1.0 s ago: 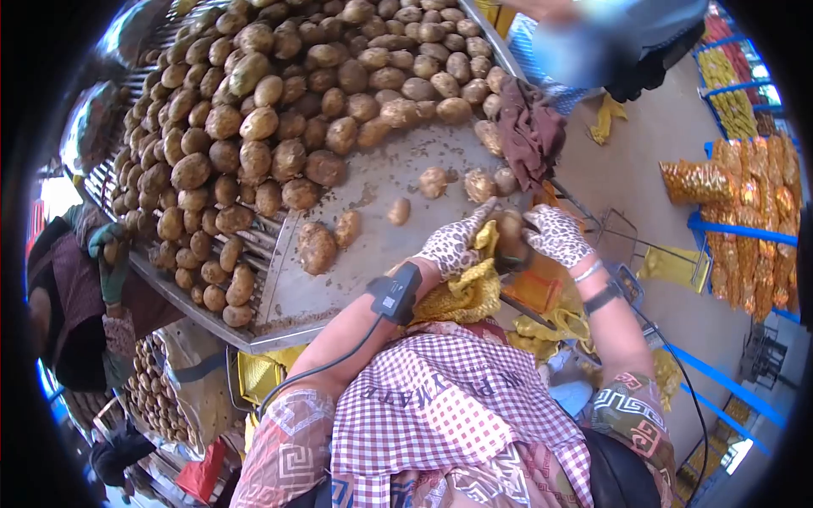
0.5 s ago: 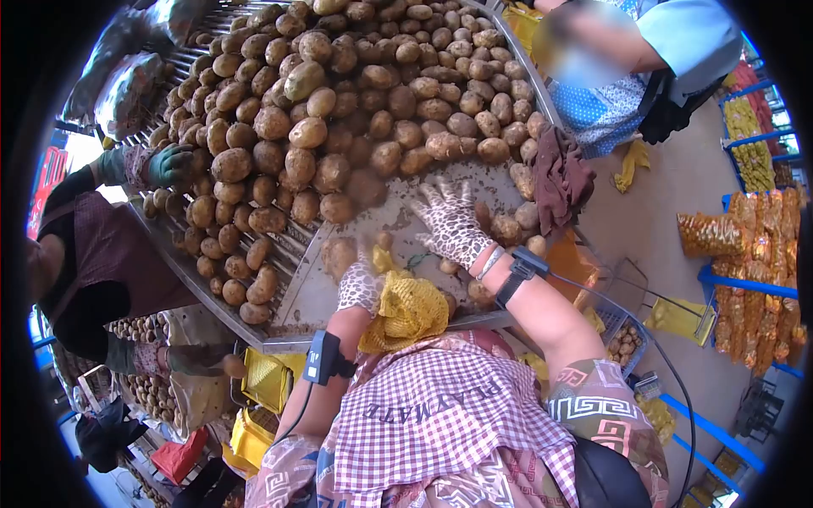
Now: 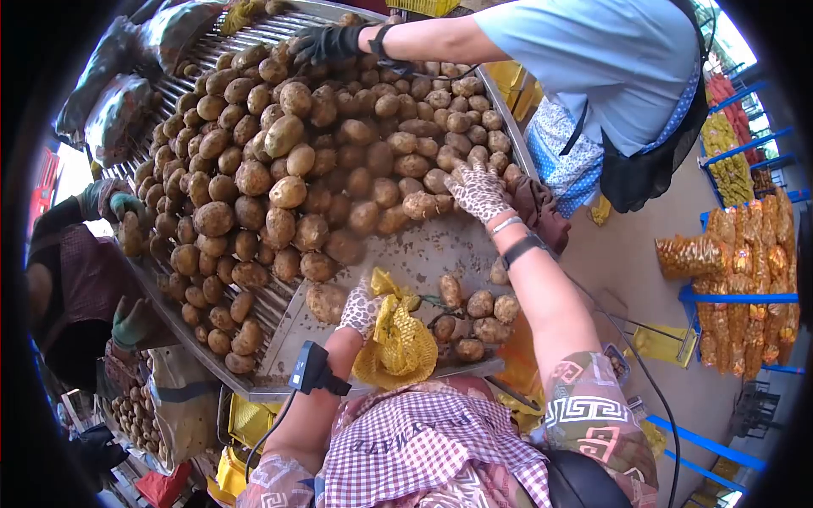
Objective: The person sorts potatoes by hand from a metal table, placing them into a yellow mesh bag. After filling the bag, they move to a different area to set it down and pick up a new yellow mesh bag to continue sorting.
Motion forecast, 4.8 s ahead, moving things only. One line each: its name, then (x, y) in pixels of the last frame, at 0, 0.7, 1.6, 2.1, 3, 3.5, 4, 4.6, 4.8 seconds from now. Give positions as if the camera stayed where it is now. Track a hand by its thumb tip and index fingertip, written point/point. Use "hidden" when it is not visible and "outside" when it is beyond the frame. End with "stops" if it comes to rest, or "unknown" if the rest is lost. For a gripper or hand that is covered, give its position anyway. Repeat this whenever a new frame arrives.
yellow mesh bag: (396, 340) (397, 325) (401, 339) (466, 346) (416, 379) (339, 377) (310, 366) (337, 364) (301, 335)
large oval potato: (327, 302) (327, 302) hidden hidden (391, 308) (364, 311) (364, 311) (386, 301) (385, 305)
bunch of small potatoes: (441, 193) (454, 260) (459, 319) (486, 324) (485, 316) hidden hidden hidden hidden
left hand: (387, 295)/(376, 268) (378, 288)/(363, 254) (397, 301)/(394, 272) (468, 312)/(473, 277) (422, 355)/(437, 317) (315, 357)/(310, 326) (270, 341)/(253, 326) (340, 366)/(322, 341) (290, 334)/(287, 322)
right hand: (450, 181)/(463, 161) (427, 220)/(435, 219) (440, 275)/(441, 253) (509, 302)/(513, 295) (495, 328)/(501, 315) (435, 322)/(429, 296) (475, 324)/(478, 304) (404, 283)/(366, 300) (410, 288)/(367, 294)

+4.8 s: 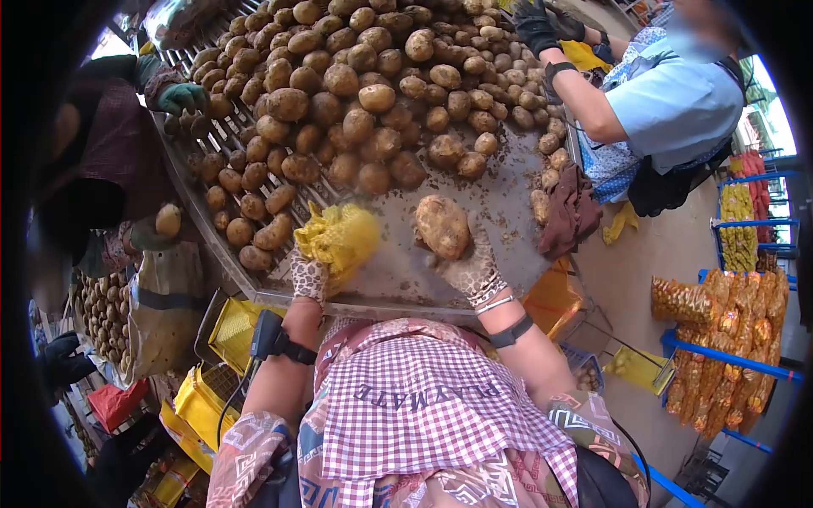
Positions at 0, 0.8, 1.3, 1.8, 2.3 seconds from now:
yellow mesh bag: (340, 239) (355, 269) (355, 269) (387, 276) (390, 280)
large oval potato: (441, 226) (419, 239) (270, 276) (236, 346) hidden
left hand: (322, 240)/(320, 229) (392, 276)/(395, 252) (225, 276)/(260, 247) (227, 348)/(219, 344) (263, 272)/(265, 258)
right hand: (476, 211)/(429, 209) (440, 225)/(383, 223) (267, 289)/(266, 246) (381, 276)/(374, 256) (376, 158)/(395, 124)

